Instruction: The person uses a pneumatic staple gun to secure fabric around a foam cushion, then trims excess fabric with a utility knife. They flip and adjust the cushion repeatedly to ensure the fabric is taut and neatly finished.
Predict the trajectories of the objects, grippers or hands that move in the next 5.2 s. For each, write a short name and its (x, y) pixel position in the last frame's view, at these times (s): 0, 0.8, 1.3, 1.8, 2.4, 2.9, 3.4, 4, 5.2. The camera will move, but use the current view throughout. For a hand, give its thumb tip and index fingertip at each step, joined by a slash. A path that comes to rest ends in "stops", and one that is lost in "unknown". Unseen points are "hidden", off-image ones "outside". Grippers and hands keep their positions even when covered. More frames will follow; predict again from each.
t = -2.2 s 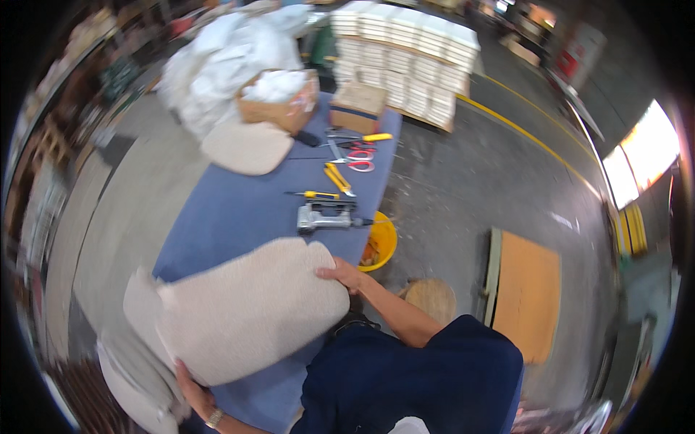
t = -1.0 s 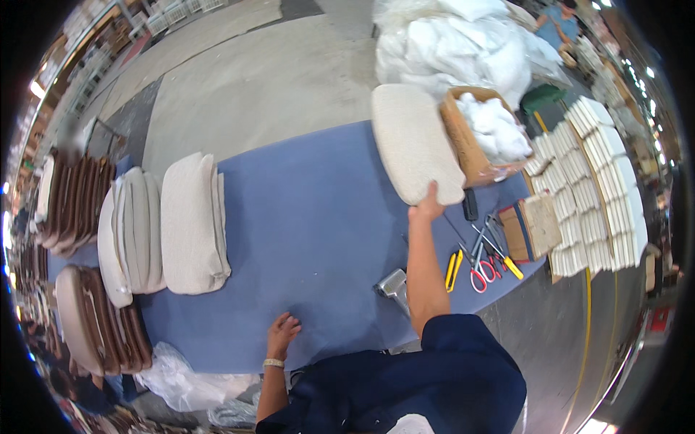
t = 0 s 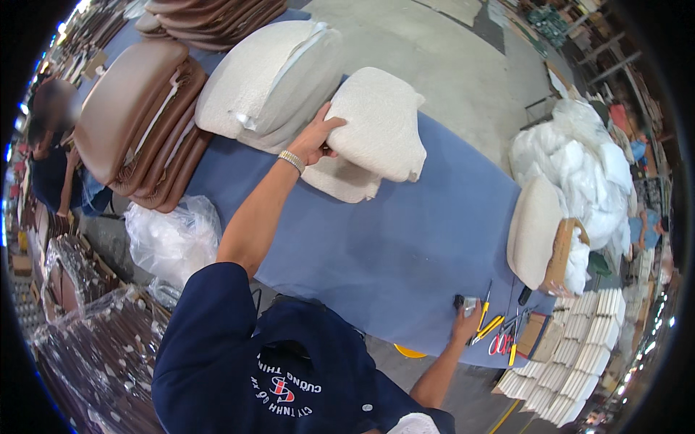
beige fabric-covered cushion: (376, 123) (406, 317) (383, 312) (373, 295) (366, 286) (374, 273) (432, 289) (463, 282) (422, 305)
left hand: (340, 122)/(333, 112) (378, 319)/(411, 297) (304, 283)/(321, 263) (318, 302)/(320, 271) (361, 299)/(369, 275) (326, 284)/(319, 251) (396, 338)/(416, 270) (444, 320)/(463, 273) (400, 320)/(413, 267)
right hand: (457, 306)/(474, 296) (439, 356)/(451, 342) (437, 327)/(452, 307) (420, 302)/(426, 276) (433, 300)/(437, 276) (441, 299)/(448, 268) (505, 292)/(482, 260) (522, 285)/(501, 251) (438, 311)/(453, 272)

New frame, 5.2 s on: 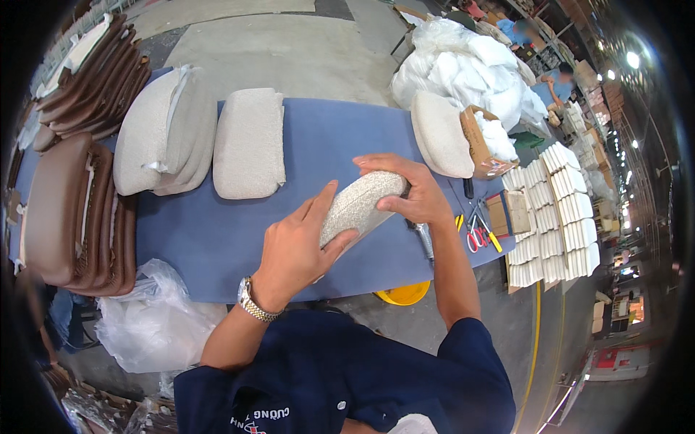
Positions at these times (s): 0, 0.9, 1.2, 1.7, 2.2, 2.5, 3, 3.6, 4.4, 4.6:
beige fabric-covered cushion: (358, 208) (311, 246) (277, 255) (307, 227) (313, 241) (245, 255) (214, 278) (236, 265) (386, 230) (391, 222)
left hand: (350, 232)/(330, 183) (315, 254)/(286, 202) (241, 286)/(220, 251) (241, 292)/(226, 268) (276, 270)/(260, 218) (239, 274)/(206, 220) (126, 286)/(124, 263) (158, 321)/(169, 305) (375, 211)/(378, 193) (381, 215)/(386, 196)
right hand: (373, 203)/(365, 170) (335, 168)/(322, 195) (351, 185)/(335, 202) (381, 155)/(357, 173) (355, 240)/(351, 198) (262, 281)/(262, 222) (292, 234)/(289, 230) (310, 206)/(305, 194) (394, 201)/(395, 196) (401, 199)/(402, 197)

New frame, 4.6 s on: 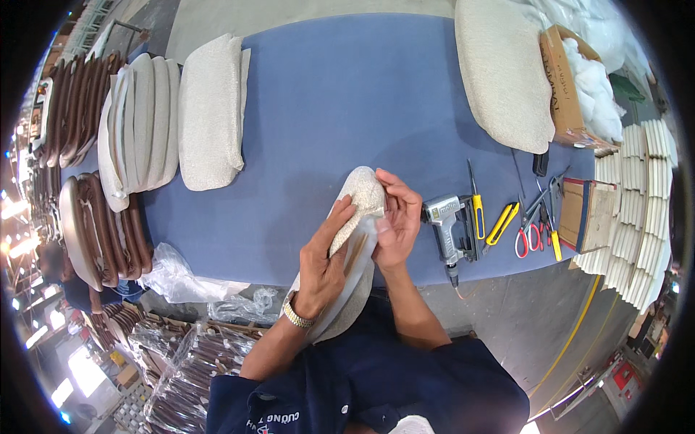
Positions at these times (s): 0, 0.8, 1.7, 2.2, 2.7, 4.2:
beige fabric-covered cushion: (347, 255) (312, 247) (310, 182) (361, 201) (376, 205) (332, 200)
left hand: (339, 236)/(352, 205) (321, 248)/(323, 209) (341, 109)/(330, 103) (388, 102)/(384, 96) (396, 101)/(390, 104) (357, 91)/(367, 122)
right hand: (380, 210)/(382, 208) (354, 199)/(361, 196) (339, 77)/(352, 82) (411, 82)/(411, 88) (421, 83)/(420, 90) (362, 113)/(363, 111)

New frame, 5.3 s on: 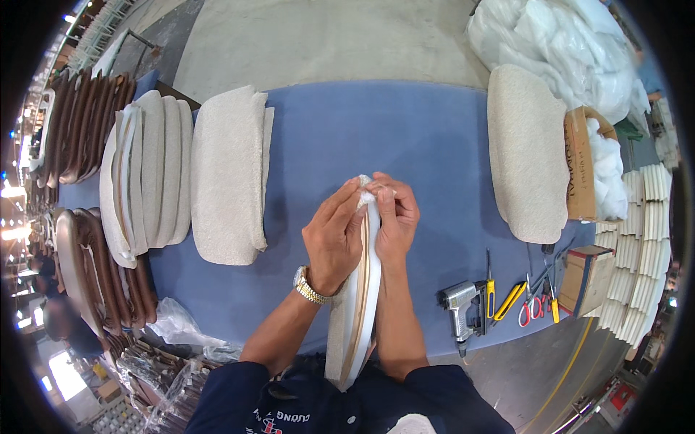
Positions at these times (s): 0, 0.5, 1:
beige fabric-covered cushion: (356, 288) (379, 291) (382, 340)
left hand: (361, 204)/(360, 189) (395, 264)/(403, 251) (345, 335)/(384, 296)
right hand: (381, 189)/(376, 192) (424, 248)/(414, 250) (439, 356)/(426, 341)

